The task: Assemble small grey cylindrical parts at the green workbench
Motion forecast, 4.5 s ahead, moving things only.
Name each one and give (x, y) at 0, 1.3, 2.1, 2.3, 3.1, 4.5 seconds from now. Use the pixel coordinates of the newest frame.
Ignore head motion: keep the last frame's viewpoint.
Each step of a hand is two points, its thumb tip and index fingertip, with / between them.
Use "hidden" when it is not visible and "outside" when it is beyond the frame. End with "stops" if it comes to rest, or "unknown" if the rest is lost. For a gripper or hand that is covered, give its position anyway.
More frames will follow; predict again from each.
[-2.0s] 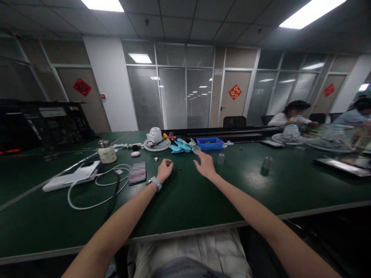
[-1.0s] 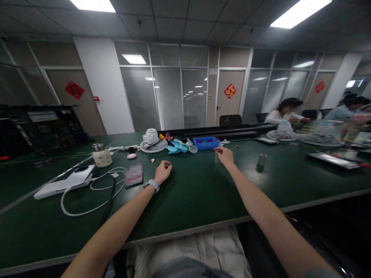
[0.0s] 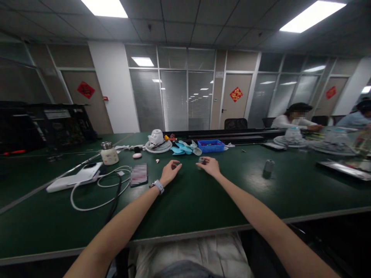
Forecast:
small grey metal cylinder: (202, 161) (229, 158) (225, 160) (225, 160) (225, 160) (188, 168)
right hand: (199, 165)/(201, 159) (224, 157)/(229, 155) (181, 175)/(178, 173) (187, 173)/(184, 172) (226, 155)/(224, 153) (183, 171)/(183, 168)

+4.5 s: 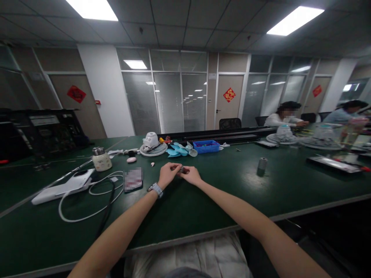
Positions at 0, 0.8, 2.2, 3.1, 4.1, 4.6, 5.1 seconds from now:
small grey metal cylinder: (184, 171) (217, 159) (218, 161) (218, 161) (198, 164) (183, 170) (184, 169)
left hand: (181, 166)/(181, 165) (177, 173)/(177, 172) (169, 170)/(171, 168) (170, 171)/(171, 168) (174, 168)/(175, 167) (180, 166)/(180, 165) (177, 165)/(176, 165)
right hand: (178, 174)/(179, 171) (212, 159)/(215, 158) (219, 155)/(216, 153) (219, 155)/(217, 154) (196, 163)/(198, 161) (179, 175)/(181, 168) (182, 173)/(184, 167)

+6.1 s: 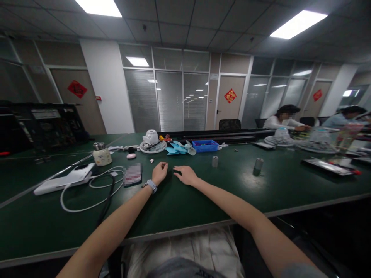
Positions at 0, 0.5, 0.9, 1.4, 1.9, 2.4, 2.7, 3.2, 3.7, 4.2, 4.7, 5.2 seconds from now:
small grey metal cylinder: (215, 161) (215, 161) (215, 161) (215, 161) (215, 161) (215, 161) (215, 161) (181, 166) (182, 166) (182, 167) (207, 156) (215, 161)
left hand: (167, 164)/(167, 165) (168, 166)/(167, 166) (169, 166)/(168, 166) (169, 166)/(168, 166) (169, 167)/(168, 166) (169, 167)/(168, 166) (170, 168)/(168, 166) (179, 164)/(179, 162) (182, 162)/(181, 163) (177, 159)/(177, 159) (174, 169)/(174, 169) (166, 163)/(167, 169)
right hand: (176, 172)/(173, 168) (173, 172)/(171, 171) (210, 153)/(208, 150) (213, 156)/(214, 152) (214, 155)/(215, 152) (214, 158)/(215, 153) (214, 164)/(214, 156) (179, 171)/(180, 161) (178, 171)/(180, 163) (178, 172)/(180, 164) (201, 159)/(205, 154) (195, 164)/(195, 155)

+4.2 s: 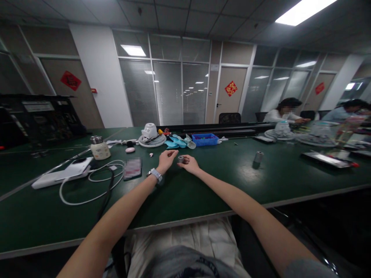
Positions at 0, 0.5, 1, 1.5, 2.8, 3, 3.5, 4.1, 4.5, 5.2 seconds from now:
small grey metal cylinder: (181, 161) (206, 150) (215, 155) (215, 155) (215, 154) (204, 155) (179, 161) (208, 151) (215, 153) (215, 153)
left hand: (177, 152)/(176, 153) (174, 162)/(173, 163) (165, 156)/(167, 163) (165, 158)/(167, 164) (168, 157)/(169, 164) (169, 157)/(170, 163) (180, 156)/(179, 157) (174, 164)/(172, 164) (166, 156)/(166, 156) (166, 158)/(165, 157)
right hand: (177, 165)/(179, 158) (201, 153)/(205, 148) (194, 157)/(195, 148) (186, 160)/(180, 159) (212, 155)/(216, 150) (201, 157)/(202, 152) (175, 166)/(176, 158) (204, 152)/(207, 149) (208, 154)/(215, 145) (194, 154)/(189, 152)

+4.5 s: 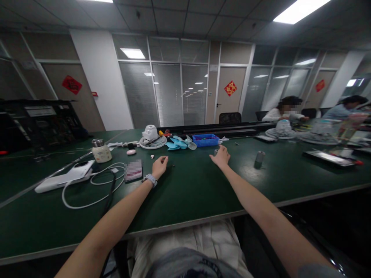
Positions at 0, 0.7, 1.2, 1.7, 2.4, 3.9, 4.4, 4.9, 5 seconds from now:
small grey metal cylinder: (216, 153) (216, 153) (216, 153) (216, 153) (195, 158) (193, 155) (204, 155) (216, 155) (216, 155)
left hand: (167, 157)/(167, 158) (167, 160)/(167, 159) (167, 160)/(167, 159) (168, 160)/(167, 159) (175, 159)/(173, 158) unknown
right hand: (209, 154)/(216, 146) (196, 155)/(190, 153) (218, 149)/(214, 146) (218, 150)/(215, 147) (193, 160)/(196, 155) (190, 157)/(192, 153) (210, 153)/(216, 146) (179, 169)/(172, 169) (183, 167)/(175, 167)

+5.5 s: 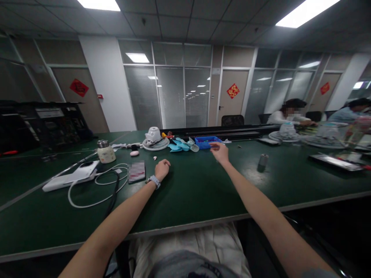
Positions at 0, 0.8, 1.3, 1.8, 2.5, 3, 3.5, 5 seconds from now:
small grey metal cylinder: (219, 158) (219, 158) (219, 157) (185, 163) (184, 165) (184, 164) (220, 156) (219, 157)
left hand: (166, 166)/(170, 166) (166, 166)/(170, 166) (167, 166)/(171, 167) (176, 160)/(177, 159) (183, 160)/(183, 161) (177, 160)/(177, 160) unknown
right hand: (210, 152)/(208, 146) (221, 152)/(216, 147) (218, 155)/(220, 149) (183, 167)/(184, 160) (180, 168)/(179, 162) (181, 167)/(181, 161) (217, 156)/(220, 153) (221, 151)/(217, 147)

